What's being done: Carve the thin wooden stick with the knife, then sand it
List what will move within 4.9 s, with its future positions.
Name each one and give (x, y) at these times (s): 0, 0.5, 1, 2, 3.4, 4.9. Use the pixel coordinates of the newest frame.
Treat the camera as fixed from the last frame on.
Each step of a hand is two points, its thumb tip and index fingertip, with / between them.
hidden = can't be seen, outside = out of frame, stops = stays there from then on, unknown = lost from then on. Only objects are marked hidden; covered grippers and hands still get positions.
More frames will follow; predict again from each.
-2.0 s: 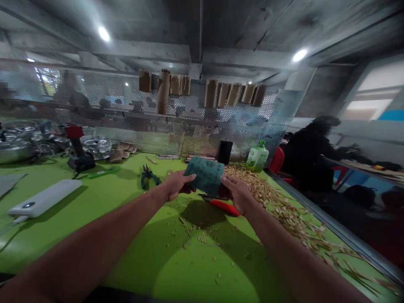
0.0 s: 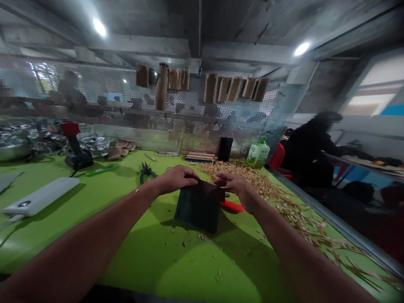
green-backed sandpaper sheet: (199, 206) (205, 218) (205, 227) (202, 225) (200, 199) (179, 178)
orange utility knife: (230, 205) (230, 205) (230, 205) (230, 205) (230, 205) (234, 180)
left hand: (197, 184)/(201, 183) (205, 190)/(203, 195) (205, 195)/(197, 201) (204, 194)/(201, 199) (197, 168)/(193, 173) (180, 163)/(175, 169)
right hand: (224, 185)/(215, 177) (209, 192)/(211, 200) (207, 197)/(207, 203) (208, 200)/(219, 205) (217, 186)/(222, 195) (233, 180)/(230, 185)

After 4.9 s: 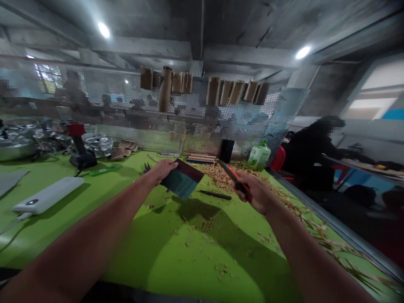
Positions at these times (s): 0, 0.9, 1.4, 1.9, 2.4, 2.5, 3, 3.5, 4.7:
green-backed sandpaper sheet: (182, 179) (187, 202) (182, 177) (184, 177) (184, 188) (184, 190) (175, 198) (174, 196) (191, 216)
orange utility knife: (237, 182) (235, 172) (230, 174) (223, 186) (226, 185) (222, 194) (222, 217) (237, 204) (223, 213)
left hand: (184, 164)/(178, 170) (195, 184)/(187, 186) (180, 162)/(179, 167) (178, 163)/(179, 163) unknown
right hand: (235, 182)/(233, 187) (234, 175)/(235, 175) (230, 178)/(231, 185) (223, 189)/(220, 184) (224, 188)/(225, 187) (222, 197)/(226, 198) (226, 223)/(221, 216) (241, 209)/(234, 204) (228, 217)/(220, 211)

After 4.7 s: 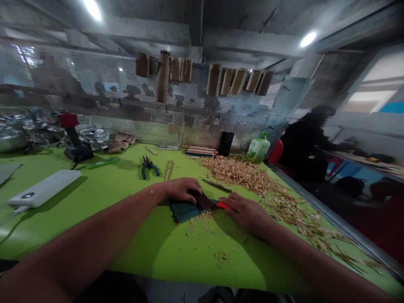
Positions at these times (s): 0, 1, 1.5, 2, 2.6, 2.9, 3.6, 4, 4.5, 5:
green-backed sandpaper sheet: (190, 208) (193, 206) (193, 206) (194, 207) (194, 208) (189, 206) (192, 203) (189, 201) (200, 173) (187, 151)
dark brown sandpaper strip: hidden hidden hidden hidden hidden (201, 196) (201, 188) (185, 164) (172, 146) (175, 146)
orange utility knife: (222, 205) (220, 200) (215, 195) (212, 192) (206, 185) (214, 183) (206, 176) stops
left hand: (198, 204)/(203, 198) (192, 214)/(197, 201) (192, 213)/(196, 202) (192, 214)/(197, 200) (192, 214)/(196, 201) (190, 196)/(196, 181) (190, 187)/(190, 184) (181, 164)/(179, 168) (169, 150)/(170, 151) (174, 151)/(174, 153)
right hand: (226, 208)/(218, 202) (224, 202)/(217, 196) (219, 198)/(214, 193) (215, 195)/(211, 191) (208, 191)/(206, 188) (217, 187)/(214, 184) (208, 185)/(211, 188) (199, 199)/(204, 181) (211, 168)/(210, 171) (195, 157)/(195, 157)

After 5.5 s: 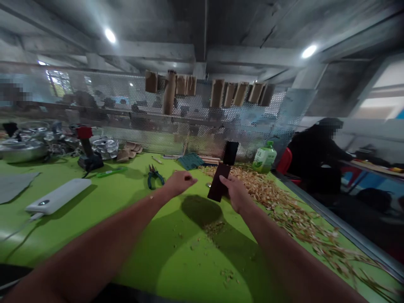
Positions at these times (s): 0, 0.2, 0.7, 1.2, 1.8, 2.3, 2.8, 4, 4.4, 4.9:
dark brown sandpaper strip: (218, 182) (222, 185) (218, 188) (223, 179) (215, 191) (226, 181) (215, 189) (210, 189) stops
thin carved wooden stick: (175, 173) (173, 178) (183, 167) (208, 162) (221, 165) (217, 160) (212, 164) (204, 166) (203, 168) (200, 166)
left hand: (196, 180)/(191, 185) (180, 180)/(175, 178) (184, 172)/(184, 175) (208, 180)/(207, 177) (211, 187)/(210, 186) (209, 179)/(207, 179) (209, 176)/(205, 185) (209, 183)/(204, 184) stops
right hand: (217, 176)/(216, 178) (218, 179)/(218, 181) (216, 182)/(215, 183) (218, 181)/(220, 177) (214, 182)/(217, 190) (223, 174)/(228, 182) (213, 181)/(217, 190) (208, 189)/(212, 189) (207, 189)/(210, 190) (209, 192)/(211, 191)

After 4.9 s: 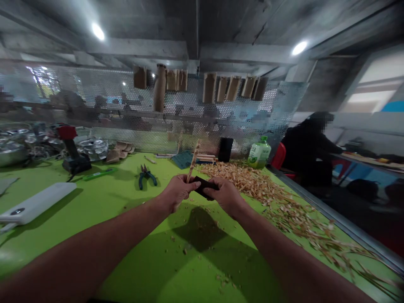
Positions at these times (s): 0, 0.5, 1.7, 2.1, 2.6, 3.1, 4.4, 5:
dark brown sandpaper strip: (205, 188) (203, 188) (207, 185) (206, 191) (213, 180) (212, 183) (224, 170) (232, 170)
thin carved wooden stick: (193, 163) (191, 163) (192, 159) (201, 163) (204, 166) (207, 166) (208, 177) (208, 177)
left hand: (202, 184)/(195, 183) (201, 182)/(193, 182) (202, 179)/(198, 179) (205, 187)/(200, 184) (202, 178)/(200, 182) (207, 183)/(205, 186) (207, 188)/(210, 186) (204, 186)/(205, 186)
right hand: (204, 190)/(205, 190) (205, 186)/(203, 188) (206, 184)/(207, 188) (202, 190)/(201, 190) (209, 176)/(207, 180) (210, 177)/(211, 183) (220, 169)/(223, 174) (228, 165)/(227, 172)

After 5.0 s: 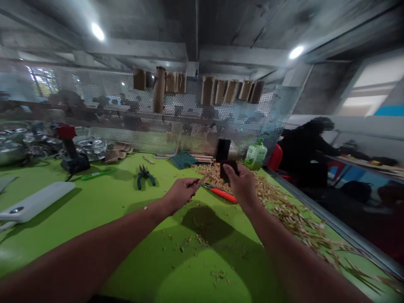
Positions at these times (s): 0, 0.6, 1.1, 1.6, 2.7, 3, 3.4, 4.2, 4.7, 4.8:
dark brown sandpaper strip: (228, 170) (209, 177) (210, 176) (209, 176) (214, 178) (216, 181) (207, 184) (218, 174) (212, 176) (211, 178)
thin carved wooden stick: (205, 177) (201, 183) (201, 182) (199, 182) (191, 171) (197, 167) (197, 168) (195, 174) (199, 187) (198, 188)
left hand: (201, 185)/(202, 186) (204, 188)/(202, 192) (203, 187)/(200, 191) (201, 184)/(195, 194) (194, 175)/(193, 182) (205, 179)/(201, 176) (209, 186)/(200, 181) (198, 177)/(198, 181) (205, 186)/(203, 191) (205, 189)/(203, 193)
right hand: (224, 165)/(224, 173) (206, 178)/(209, 183) (207, 177)/(213, 184) (206, 178)/(212, 184) (211, 174)/(213, 180) (213, 177)/(215, 188) (205, 182)/(205, 192) (212, 173)/(213, 172) (209, 178)/(206, 176) (208, 180)/(204, 177)

